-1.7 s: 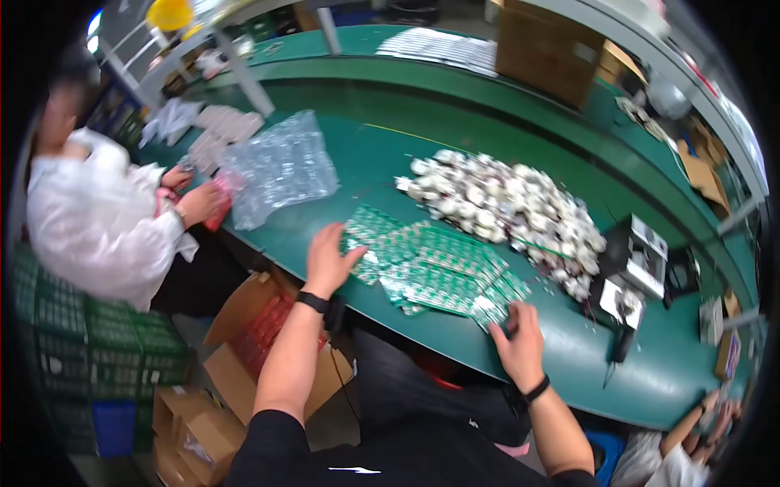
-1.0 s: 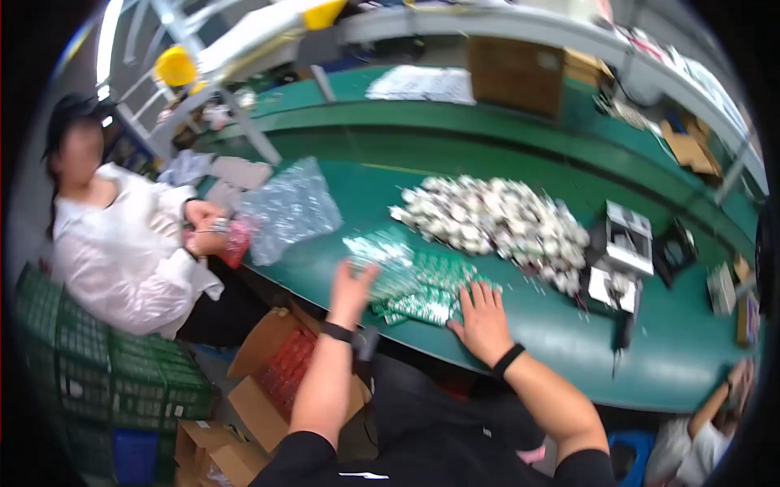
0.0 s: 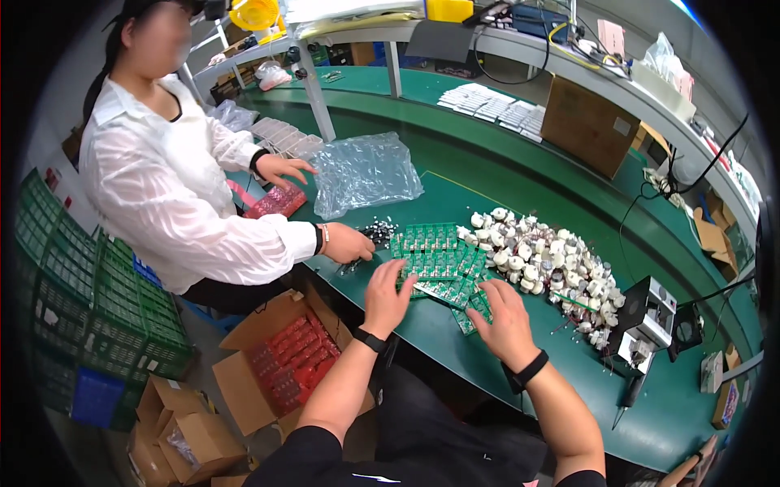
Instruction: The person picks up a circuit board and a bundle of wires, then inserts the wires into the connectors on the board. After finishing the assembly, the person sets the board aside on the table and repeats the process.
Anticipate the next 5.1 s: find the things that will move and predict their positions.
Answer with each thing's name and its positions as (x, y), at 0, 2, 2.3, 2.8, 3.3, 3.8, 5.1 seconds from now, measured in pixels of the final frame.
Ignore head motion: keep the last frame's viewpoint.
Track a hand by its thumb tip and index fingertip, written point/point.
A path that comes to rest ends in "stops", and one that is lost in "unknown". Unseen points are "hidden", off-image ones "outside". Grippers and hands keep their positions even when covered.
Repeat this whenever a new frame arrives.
bundle of black wires with white plugs: hidden (352, 241) (372, 234) (335, 227) (341, 216) (324, 205) (441, 199)
left hand: (413, 278)/(400, 262) (345, 253)/(334, 222) (361, 245)/(357, 236) (327, 224)/(328, 216) (341, 223)/(336, 219) (326, 213)/(328, 210) (423, 230)/(426, 210)
right hand: (471, 314)/(483, 288) (488, 373)/(496, 360) (490, 380)/(499, 368) (465, 385)/(475, 375) (484, 399)/(493, 384) (487, 398)/(495, 384) (405, 223)/(409, 215)

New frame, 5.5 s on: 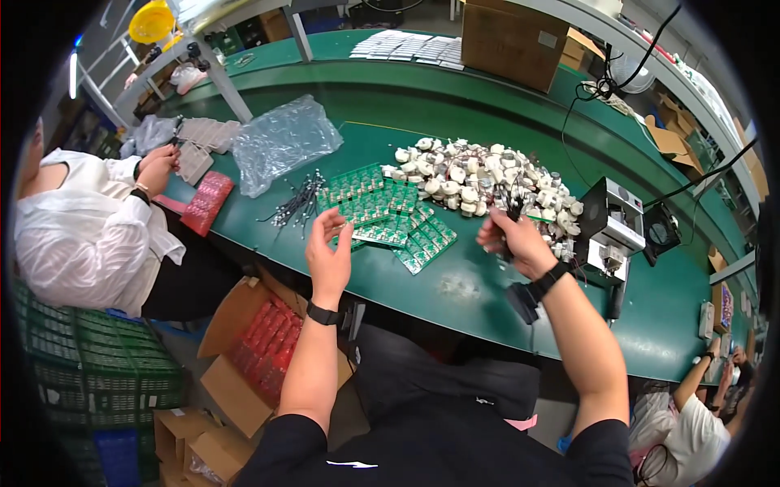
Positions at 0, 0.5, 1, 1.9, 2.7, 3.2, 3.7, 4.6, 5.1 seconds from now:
green circuit board panel: (380, 233) (382, 226) (382, 188) (478, 280) (488, 292) (495, 299) (490, 293) (503, 289) (503, 289)
bundle of black wires with white plugs: (509, 219) (502, 265) (494, 266) (528, 306) (556, 284) (561, 287) (568, 288) stops
black wire with white plugs: hidden hidden hidden hidden hidden hidden (578, 265) (524, 327) (517, 340)
left hand: (353, 226)/(342, 211) (369, 220)/(358, 197) (336, 223)/(341, 204) (429, 308)/(449, 297) (467, 343)/(457, 281) (456, 337)/(475, 279) (472, 363)/(469, 313) (516, 337)/(521, 319) (507, 345)/(508, 335)
right hand: (491, 209)/(484, 227) (508, 281)/(518, 261) (503, 276)/(506, 268) (549, 314)/(546, 302) (564, 287)/(566, 278) (573, 284)/(573, 276) (586, 268)/(585, 258) (528, 327)/(524, 329) (522, 341)/(524, 336)

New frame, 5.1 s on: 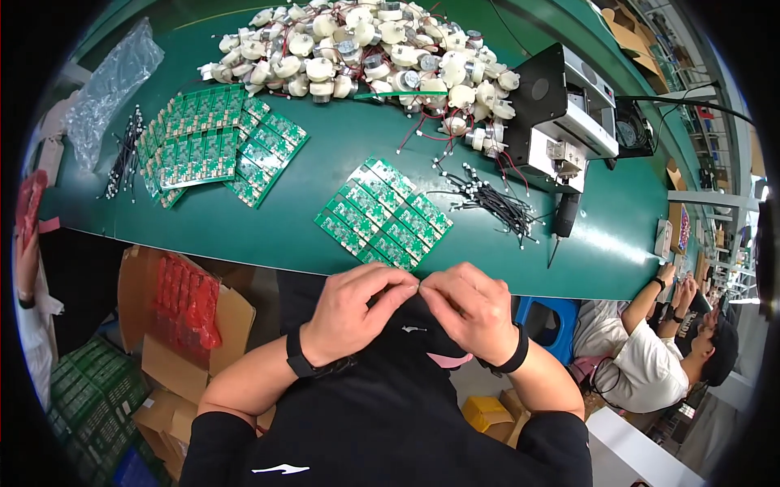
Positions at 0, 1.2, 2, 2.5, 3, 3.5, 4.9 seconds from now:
green circuit board panel: (384, 217) (360, 206) (382, 230) stops
black wire with white plugs: (419, 285) (412, 259) (425, 187) (406, 177) (401, 173) (399, 174) (413, 181)
left hand: (406, 292)/(405, 277) (336, 253)/(321, 215) (363, 253)/(372, 211) (373, 253)/(369, 191) (373, 254)/(370, 193) (375, 255)/(371, 192) (375, 275)/(388, 229)
right hand: (427, 286)/(428, 280) (419, 265)/(420, 254) (427, 194)/(430, 190) (412, 188)/(415, 180) (414, 191)/(419, 186) (416, 190)/(418, 186) (503, 161)/(490, 159)

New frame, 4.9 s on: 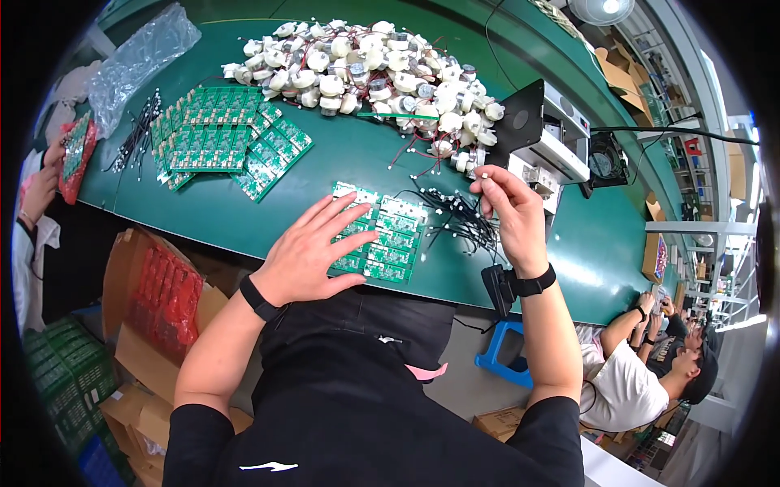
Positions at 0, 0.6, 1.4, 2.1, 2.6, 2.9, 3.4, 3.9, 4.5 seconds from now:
black wire with white plugs: (480, 191) (429, 192) (403, 198) (374, 209) (388, 209) (408, 191) stops
black wire with white plugs: hidden hidden hidden hidden hidden hidden hidden (446, 198) (472, 228)
right hand: (484, 180)/(472, 179) (415, 210)/(415, 202) (418, 213)/(415, 208) (408, 217)/(413, 213) (413, 216)/(412, 211) (423, 223)/(411, 213) (408, 238)/(405, 229) (458, 181)/(454, 177) (514, 216)/(505, 210)

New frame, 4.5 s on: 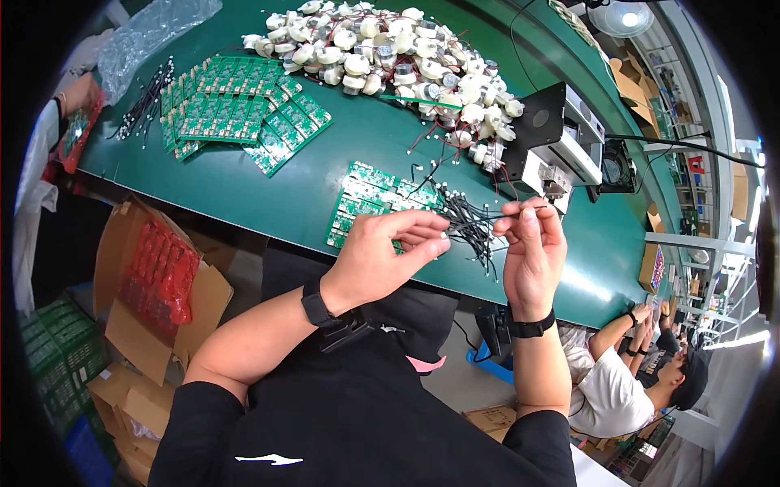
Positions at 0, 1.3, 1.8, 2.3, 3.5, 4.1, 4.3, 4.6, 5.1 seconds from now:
green circuit board panel: (384, 212) (387, 216) (385, 214) (385, 214) (362, 194) (374, 195) stops
black wire with white plugs: (487, 220) (418, 196) (411, 196) (410, 192) (410, 168) stops
black wire with white plugs: hidden hidden hidden hidden hidden (493, 198) (499, 187) (504, 190) (411, 253)
left hand: (437, 239)/(439, 228) (373, 228)/(363, 184) (376, 231)/(368, 184) (376, 233)/(368, 184) (335, 240)/(330, 166) (349, 239)/(343, 167) (350, 240)/(344, 168) (406, 244)/(404, 204) (402, 262)/(402, 253)
right hand: (531, 212)/(523, 205) (419, 222)/(418, 215) (419, 224)/(417, 216) (421, 226)/(421, 223) (444, 250)/(443, 238) (493, 194)/(489, 190) (505, 184)/(499, 176) (517, 188)/(506, 179) (421, 260)/(422, 237)

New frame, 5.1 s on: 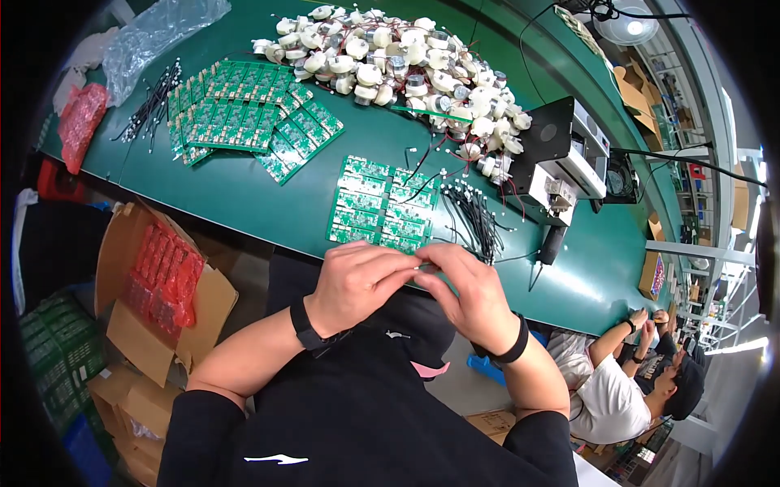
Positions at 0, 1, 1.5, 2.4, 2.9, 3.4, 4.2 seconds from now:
black wire with white plugs: (424, 267) (414, 205) (375, 214) (395, 200) (425, 206) stops
black wire with white plugs: hidden hidden hidden hidden (502, 223) (508, 232) (413, 236)
left hand: (412, 273)/(412, 264) (365, 219)/(354, 182) (363, 220)/(356, 185) (363, 232)/(355, 191) (356, 229)/(351, 188) (372, 232)/(362, 191) (382, 231)/(373, 189)
right hand: (431, 272)/(433, 250) (412, 225)/(409, 217) (410, 223)/(409, 220) (400, 226)/(406, 225) (500, 222)/(506, 223) (509, 226)/(509, 223) (418, 242)/(420, 237)

